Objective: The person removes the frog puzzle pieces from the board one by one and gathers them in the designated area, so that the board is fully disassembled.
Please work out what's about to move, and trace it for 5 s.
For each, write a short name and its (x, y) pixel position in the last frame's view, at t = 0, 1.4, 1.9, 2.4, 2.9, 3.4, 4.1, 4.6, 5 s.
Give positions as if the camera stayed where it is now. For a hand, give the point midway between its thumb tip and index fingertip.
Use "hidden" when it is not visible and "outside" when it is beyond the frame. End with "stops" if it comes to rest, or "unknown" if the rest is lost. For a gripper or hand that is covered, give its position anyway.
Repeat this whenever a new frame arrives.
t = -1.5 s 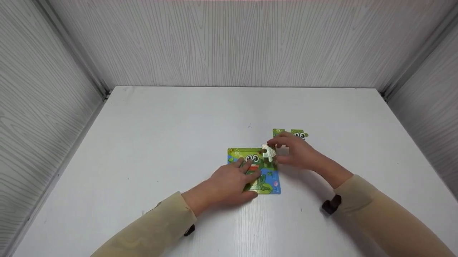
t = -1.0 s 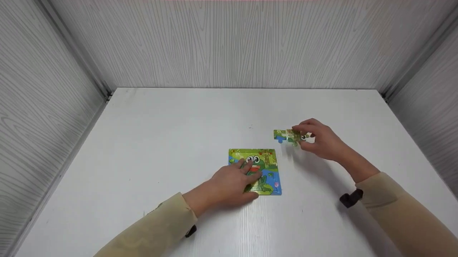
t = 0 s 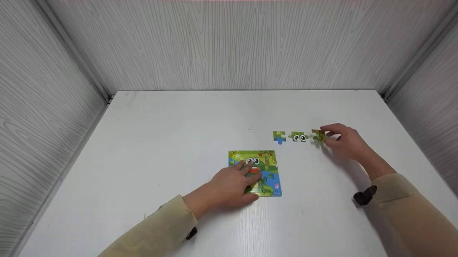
right hand: (320, 131) (322, 133) (312, 132) (284, 141) (254, 155) (243, 162) (241, 166) stops

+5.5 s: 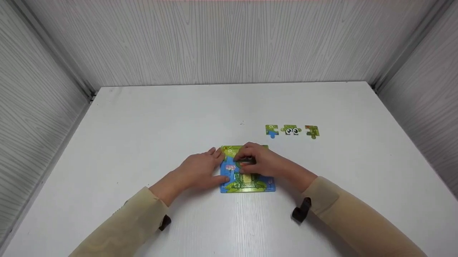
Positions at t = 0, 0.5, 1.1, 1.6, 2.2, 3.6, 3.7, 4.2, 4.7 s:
blue puzzle piece with pink flower: (231, 168) (232, 167) (232, 167) (232, 167) (231, 166) (232, 166) (232, 165) (247, 154) (269, 143)
right hand: (234, 163) (233, 162) (233, 162) (233, 163) (233, 162) (234, 159) (235, 158) (251, 150) (272, 139)

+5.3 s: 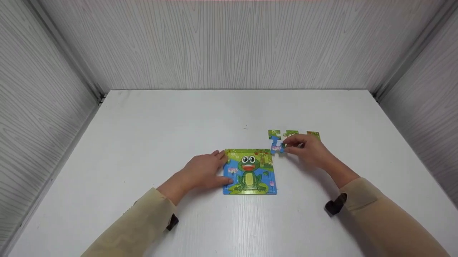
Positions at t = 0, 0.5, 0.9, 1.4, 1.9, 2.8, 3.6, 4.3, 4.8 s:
right hand: (281, 143) (281, 144) (280, 146) (280, 145) (281, 140) (253, 154) (245, 162) stops

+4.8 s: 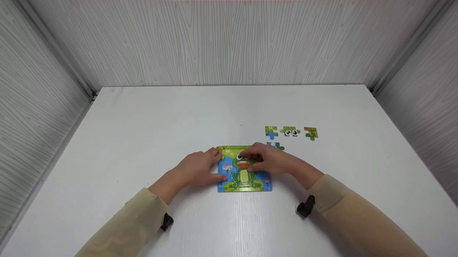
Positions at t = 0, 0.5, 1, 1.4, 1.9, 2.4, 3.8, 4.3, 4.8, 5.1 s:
left hand: (223, 162) (222, 163) (222, 162) (223, 163) (223, 162) (225, 162) (237, 185) (235, 182) stops

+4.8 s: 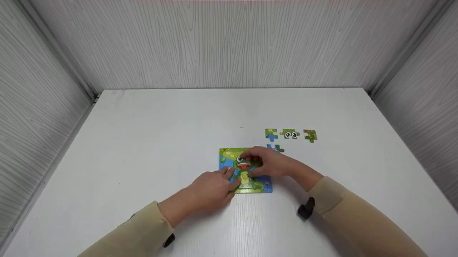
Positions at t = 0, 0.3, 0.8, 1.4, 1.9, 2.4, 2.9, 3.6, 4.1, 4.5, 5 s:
frog mouth puzzle piece: (244, 167) (243, 167) (244, 160) (263, 150) (282, 146) (291, 149) (295, 150) stops
right hand: (241, 163) (241, 161) (243, 153) (263, 145) (281, 142) (291, 144) (295, 146) stops

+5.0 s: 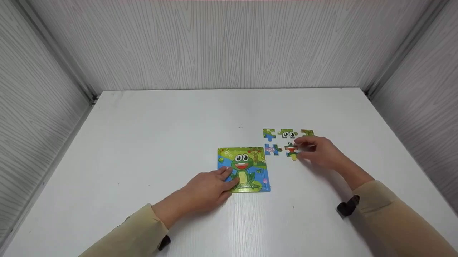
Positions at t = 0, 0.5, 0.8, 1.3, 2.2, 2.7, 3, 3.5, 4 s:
right hand: (293, 145) (289, 139) (280, 141) (270, 139) (252, 154) (250, 162) stops

